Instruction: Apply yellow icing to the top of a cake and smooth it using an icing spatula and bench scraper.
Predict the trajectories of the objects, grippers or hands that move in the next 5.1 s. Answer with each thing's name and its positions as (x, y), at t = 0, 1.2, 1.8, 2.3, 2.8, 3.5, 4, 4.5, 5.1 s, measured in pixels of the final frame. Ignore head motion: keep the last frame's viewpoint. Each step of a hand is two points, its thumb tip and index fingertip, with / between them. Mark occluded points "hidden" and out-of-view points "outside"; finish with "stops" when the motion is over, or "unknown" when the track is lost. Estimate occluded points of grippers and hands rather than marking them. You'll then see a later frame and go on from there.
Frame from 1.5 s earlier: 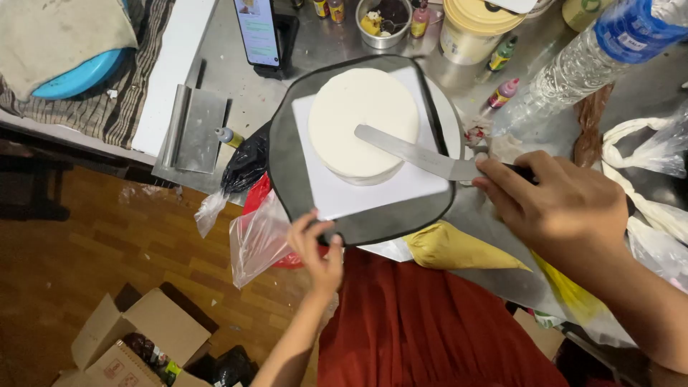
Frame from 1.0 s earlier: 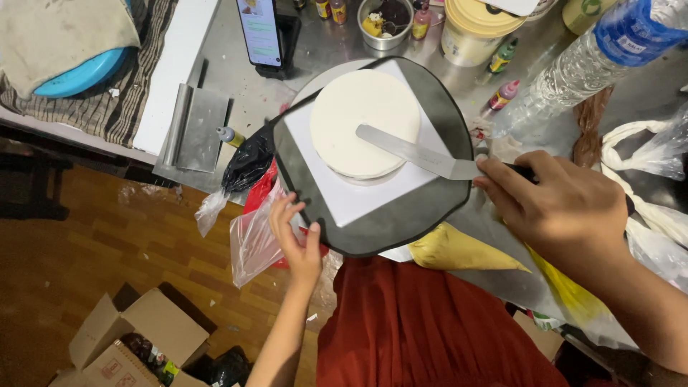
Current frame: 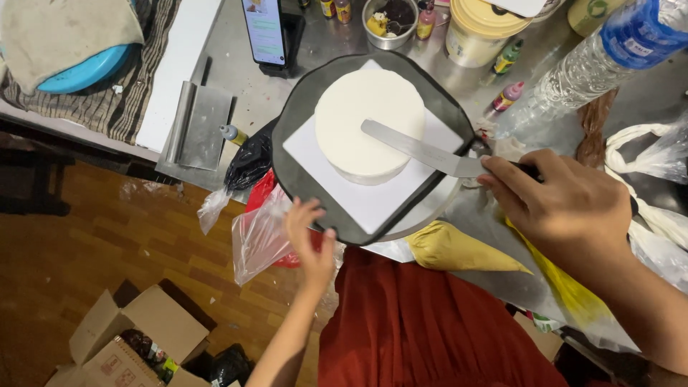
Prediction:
offset icing spatula with black handle: (460, 167) (455, 167) (454, 175) (647, 212) outside outside outside (546, 188) (516, 184)
left hand: (331, 225)/(320, 211) (390, 268)/(388, 254) (392, 279)/(393, 280) (395, 250)/(397, 247) (419, 252)/(420, 251) (416, 242)/(417, 240) (464, 257)/(472, 253) (447, 247)/(448, 243) (444, 257)/(447, 248)
right hand: (487, 179)/(493, 164) (478, 182)/(489, 167) (482, 191)/(489, 174) (659, 215)/(646, 204) outside outside unknown

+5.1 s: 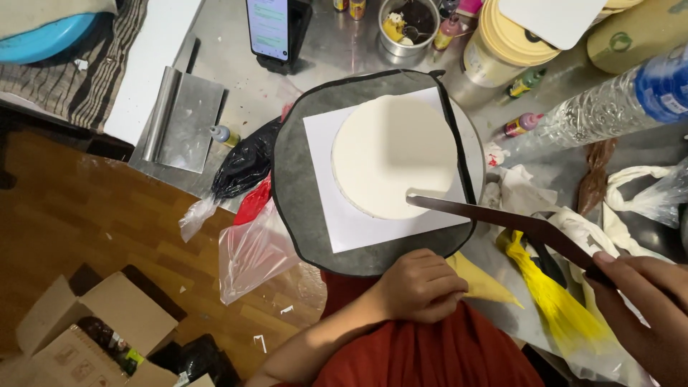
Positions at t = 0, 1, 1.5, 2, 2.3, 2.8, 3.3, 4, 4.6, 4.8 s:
offset icing spatula with black handle: (537, 228) (540, 232) (638, 235) (623, 250) (619, 254) (670, 273) (570, 242) (521, 221) stops
turntable with grey mat and white cake: (374, 172) (374, 172) (374, 172) (374, 172) (374, 172) (374, 172) (389, 171) (394, 184) (388, 178) (397, 177)
crumpled white tissue: (521, 191) (521, 191) (521, 191) (531, 186) (526, 191) (542, 193) (562, 197) stops
left hand: (457, 296)/(462, 289) (459, 296)/(465, 289) (494, 290)/(496, 282) (535, 226)/(534, 205) (530, 227)/(536, 196) (547, 246)/(548, 220) (369, 266)/(369, 267) (458, 373)/(466, 349) (432, 341)/(441, 339) (399, 318)/(405, 316)
right hand: (592, 280)/(600, 255) (598, 288)/(610, 260) (667, 294)/(687, 273) (628, 280)/(645, 268) (625, 282)/(638, 271) outside (638, 281)/(641, 247) (567, 251)/(562, 227) (569, 245)/(565, 230) (571, 243)/(565, 229)

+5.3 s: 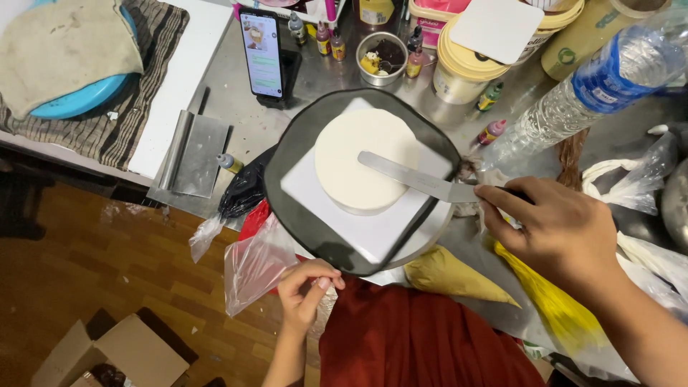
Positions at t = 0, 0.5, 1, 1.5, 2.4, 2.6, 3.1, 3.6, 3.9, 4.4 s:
left hand: (328, 278)/(335, 277) (309, 265)/(317, 264) (302, 239)/(302, 229) (395, 295)/(395, 294) (322, 256)/(325, 233) (339, 266)/(341, 249) (325, 253)/(322, 237) (380, 294)/(379, 290) (308, 246)/(302, 231) (389, 307)/(386, 304)

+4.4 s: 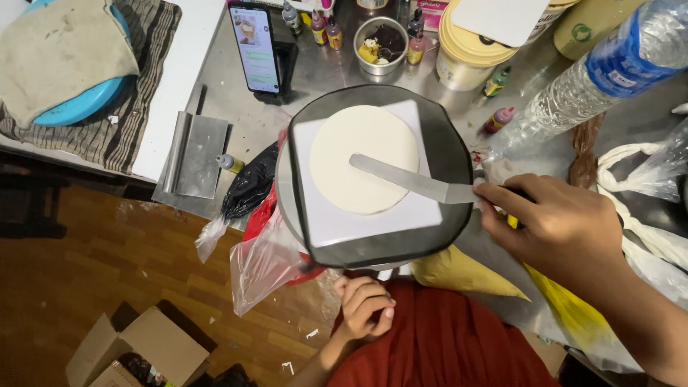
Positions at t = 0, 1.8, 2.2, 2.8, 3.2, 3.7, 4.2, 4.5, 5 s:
offset icing spatula with black handle: (449, 192) outside outside (523, 244) (523, 248) (511, 275) stops
turntable with grey mat and white cake: (374, 178) (351, 173) stops
pale yellow icing piping bag: (464, 273) (464, 273) (464, 273) (464, 273) (454, 277) (413, 346) outside outside outside
black-handled scissors: hidden hidden hidden hidden (340, 261) (340, 261) (340, 261) (337, 247) (365, 237)
left hand: (392, 303)/(389, 301) (430, 297)/(430, 296) (430, 312)/(432, 309) (407, 250)/(411, 240) (398, 254)/(401, 252) (370, 324)/(379, 322) outside outside outside
right hand: (490, 206)/(484, 192) outside outside (531, 285)/(548, 276) (531, 292)/(543, 278) (430, 341)/(428, 312) outside/(280, 361) (323, 259)/(342, 243) (373, 255)/(389, 236)

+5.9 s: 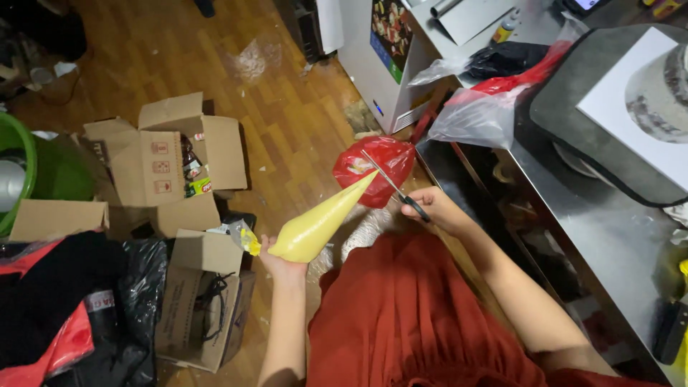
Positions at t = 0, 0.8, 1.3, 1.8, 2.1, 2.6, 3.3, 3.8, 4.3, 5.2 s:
turntable with grey mat and white cake: (629, 113) (629, 113) (629, 113) (629, 113) (629, 113) (629, 113) (609, 86) outside outside outside
pale yellow icing piping bag: (317, 224) (296, 223) (368, 195) (615, 202) (679, 219) outside outside outside outside outside
black-handled scissors: (398, 189) (494, 190) (551, 182) (562, 176) stops
left hand: (261, 236)/(273, 245) (220, 237)/(237, 247) (288, 180)/(307, 204) (572, 230)/(598, 189) outside outside outside outside outside outside
right hand: (403, 209)/(415, 217) (493, 219)/(508, 214) (544, 193)/(560, 187) (487, 227)/(493, 189) (531, 203)/(540, 169) (647, 191)/(652, 170) outside outside outside outside

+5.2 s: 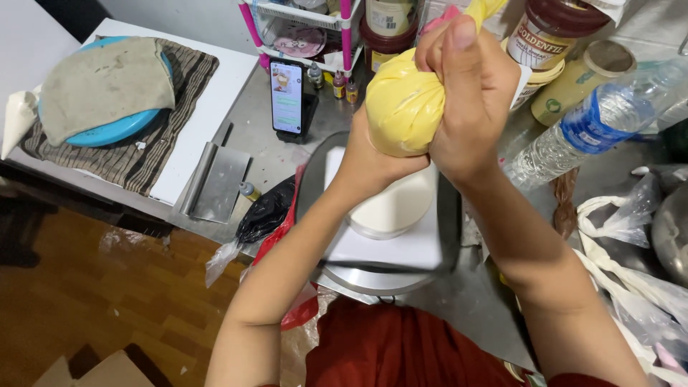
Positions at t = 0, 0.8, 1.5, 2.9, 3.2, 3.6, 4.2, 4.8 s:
turntable with grey mat and white cake: (382, 220) (382, 220) (382, 220) (382, 220) (382, 220) (407, 211) (396, 206) (396, 206)
pale yellow icing piping bag: (406, 105) (404, 104) (403, 106) (568, 107) (666, 229) (595, 353) (616, 328) (527, 307)
left hand: (434, 153)/(418, 84) (436, 149)/(418, 82) (437, 149)/(417, 83) (397, 164)/(361, 75) (278, 197)/(276, 183) (288, 242)/(312, 250) (446, 334)/(455, 337) (539, 304)/(511, 267)
right hand: (466, 29)/(438, 83) (457, 25)/(437, 88) (453, 20)/(436, 87) (559, 54)/(534, 80) (625, 203)/(622, 209) outside/(686, 375) (653, 344)/(679, 367) (571, 380)/(551, 348)

